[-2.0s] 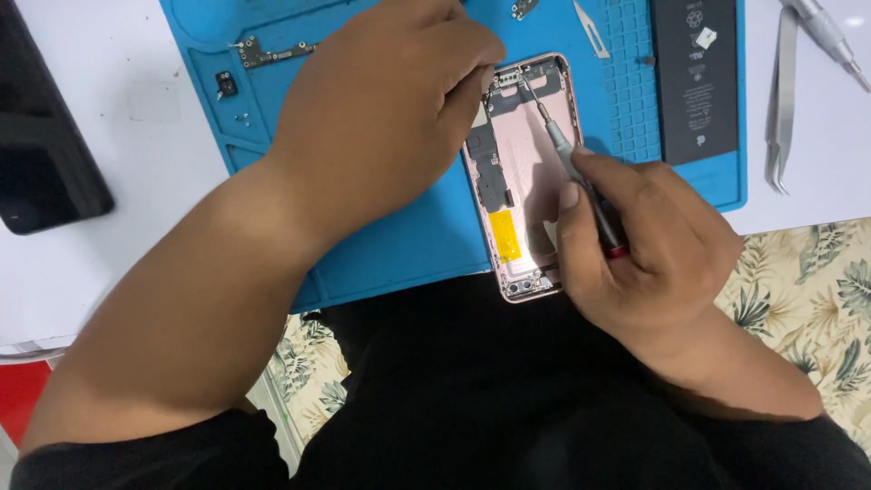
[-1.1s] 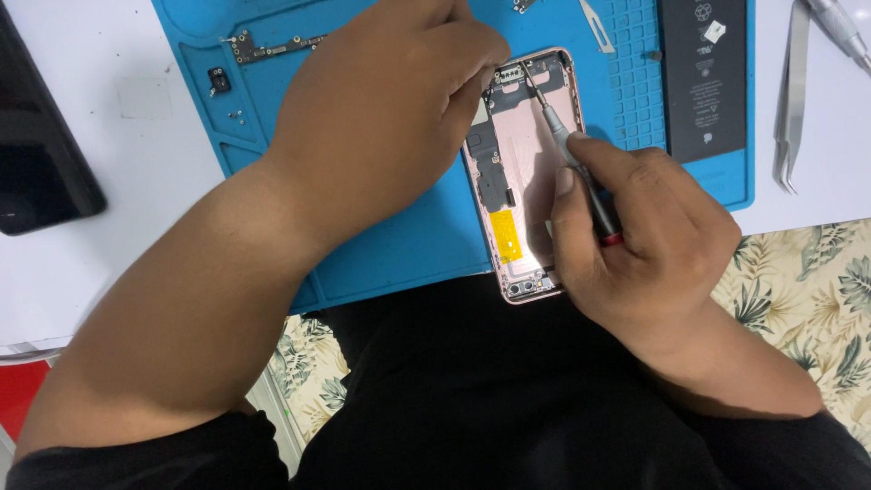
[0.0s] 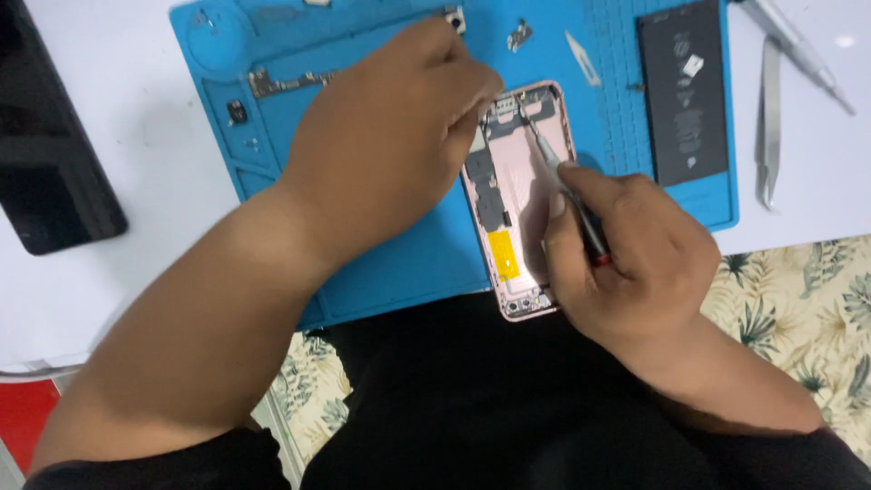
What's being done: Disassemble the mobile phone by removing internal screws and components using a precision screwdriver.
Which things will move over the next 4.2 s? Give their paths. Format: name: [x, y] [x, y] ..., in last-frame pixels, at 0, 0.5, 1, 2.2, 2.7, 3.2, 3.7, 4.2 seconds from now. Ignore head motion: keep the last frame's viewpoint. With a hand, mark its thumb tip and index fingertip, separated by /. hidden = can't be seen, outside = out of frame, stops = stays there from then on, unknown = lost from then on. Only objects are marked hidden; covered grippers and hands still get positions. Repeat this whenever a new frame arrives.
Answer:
left hand: [487, 110]/[481, 107] [477, 113]/[494, 107] [484, 109]/[499, 101] [486, 111]/[495, 104] stops

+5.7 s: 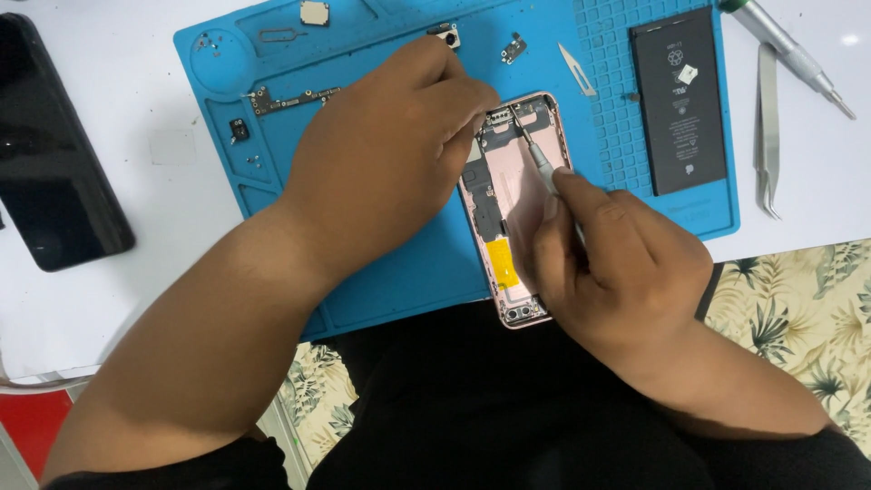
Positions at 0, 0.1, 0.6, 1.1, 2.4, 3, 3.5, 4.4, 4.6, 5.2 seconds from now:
silver precision screwdriver with red cap: [553, 186] [552, 187] [554, 190] [554, 188] [554, 182] [551, 180] [550, 178] [631, 178] [631, 175] outside
left hand: [474, 123]/[488, 110] [475, 122]/[487, 111] [471, 123]/[490, 115] [470, 125]/[487, 121] [472, 131]/[484, 129] [463, 131]/[473, 139] [463, 127]/[471, 140] [475, 132]/[487, 120] [489, 133]/[495, 113] [500, 146]/[493, 125]
right hand: [534, 182]/[562, 183] [530, 182]/[563, 181] [542, 189]/[561, 193] [551, 182]/[572, 196] [536, 169]/[565, 216] [544, 179]/[564, 211] [540, 175]/[567, 220] [628, 194]/[643, 154] [631, 190]/[642, 152] outside

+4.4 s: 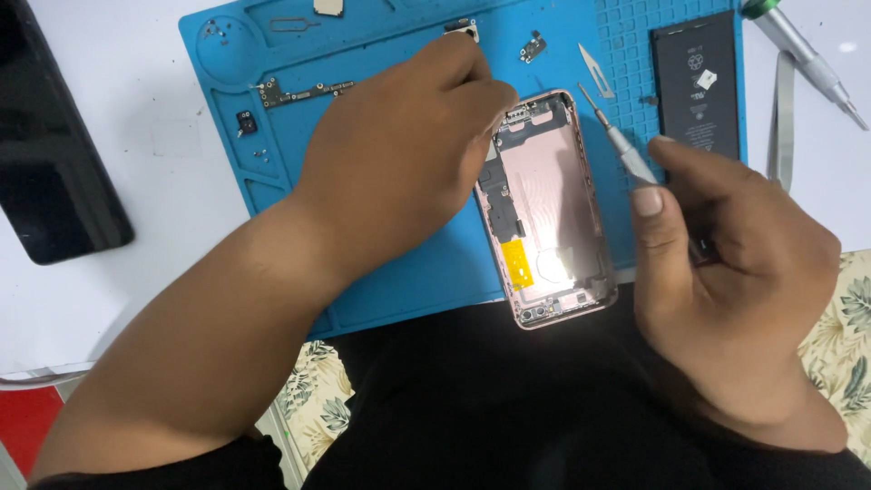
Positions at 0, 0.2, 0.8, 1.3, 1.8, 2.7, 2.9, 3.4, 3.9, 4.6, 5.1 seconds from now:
silver precision screwdriver with red cap: [645, 178] [645, 175] outside outside outside [722, 86] [718, 91] [707, 104] [703, 112] [706, 112] [711, 106]
left hand: [487, 127]/[499, 114] [501, 128]/[508, 108] [512, 141]/[506, 120] [506, 145]/[507, 125] [512, 148]/[510, 126] [571, 166]/[569, 133] [572, 153]/[587, 137] [563, 147]/[571, 161] [566, 150]/[573, 155] [571, 150]/[575, 151] [575, 167]/[573, 139]
right hand: [643, 194]/[658, 153] [646, 190]/[656, 151] outside outside outside [719, 100]/[689, 86] [710, 97]/[696, 90] [697, 115]/[730, 80] [689, 114]/[683, 114] [691, 110]/[762, 72] [696, 105]/[744, 81]

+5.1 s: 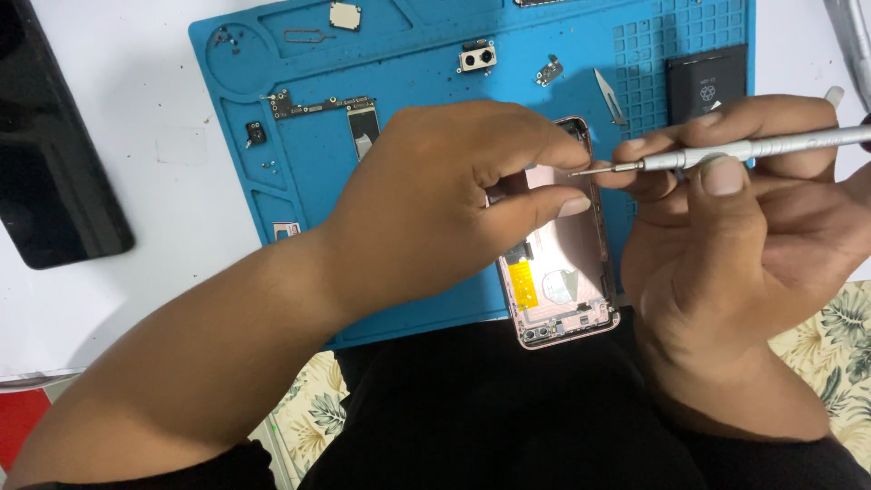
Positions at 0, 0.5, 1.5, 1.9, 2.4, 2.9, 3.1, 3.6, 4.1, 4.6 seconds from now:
silver precision screwdriver with red cap: [729, 151] [741, 165] [619, 231] [600, 210] [624, 218] [584, 211] stops
left hand: [587, 202]/[587, 175] [510, 143]/[526, 129] [592, 170]/[588, 202] [580, 144]/[567, 182] [509, 84]/[487, 125] [505, 119]/[495, 141] [508, 122]/[500, 140] [508, 120]/[500, 141] [496, 125]/[507, 132] [493, 128]/[504, 135]
right hand: [715, 150]/[764, 129] [740, 161]/[857, 104] [608, 263]/[658, 328] [601, 245]/[625, 213] [625, 223]/[632, 212] [591, 222]/[594, 213] [585, 222]/[590, 217] stops

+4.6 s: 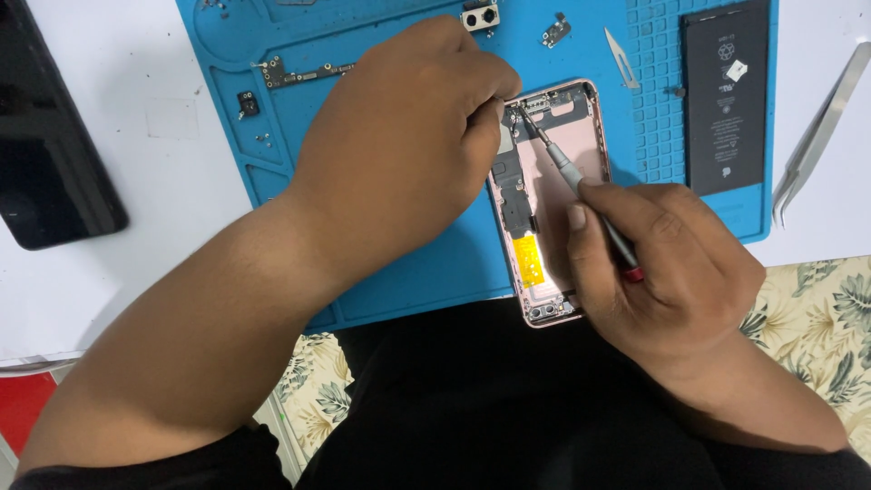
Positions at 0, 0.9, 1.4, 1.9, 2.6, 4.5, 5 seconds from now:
silver precision screwdriver with red cap: [580, 188] [582, 194] [582, 192] [601, 200] [679, 122] [684, 186] [646, 190]
left hand: [490, 101]/[502, 110] [490, 101]/[504, 105] [488, 100]/[496, 114] [491, 116]/[506, 122] [498, 153]/[479, 133] [537, 202]/[503, 120] [538, 172]/[515, 110]
right hand: [583, 199]/[590, 195] [581, 202]/[586, 210] [592, 206]/[585, 207] [600, 213]/[612, 211] [646, 110]/[646, 105] [680, 198]/[689, 173] [640, 205]/[656, 196]

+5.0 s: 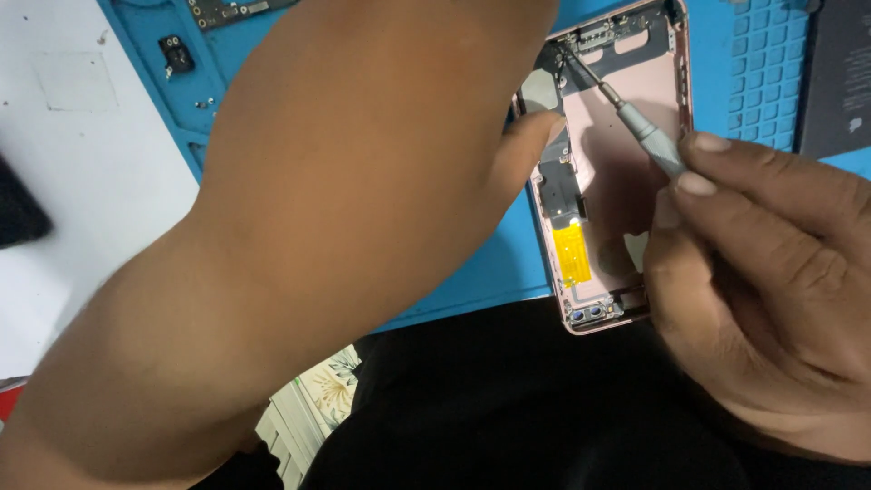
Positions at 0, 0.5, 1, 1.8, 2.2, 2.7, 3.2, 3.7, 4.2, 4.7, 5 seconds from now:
silver precision screwdriver with red cap: [683, 174] [684, 167] [679, 163] [674, 159] [651, 158] [651, 150] [651, 152] [663, 185] [655, 180] [664, 167] [661, 160]
left hand: [539, 154]/[504, 71] [529, 126]/[506, 68] [534, 112]/[507, 70] [532, 113]/[509, 69] [528, 111]/[507, 65] [544, 131]/[510, 74] [544, 138]/[514, 76] stops
right hand: [673, 193]/[697, 184] [682, 186]/[696, 158] [669, 182]/[687, 162] [670, 151]/[673, 160] [644, 165]/[646, 157] [642, 161]/[639, 143] [640, 149]/[641, 155] [665, 186]/[671, 187] [660, 178]/[655, 174] [640, 145]/[660, 172] [643, 147]/[653, 165]

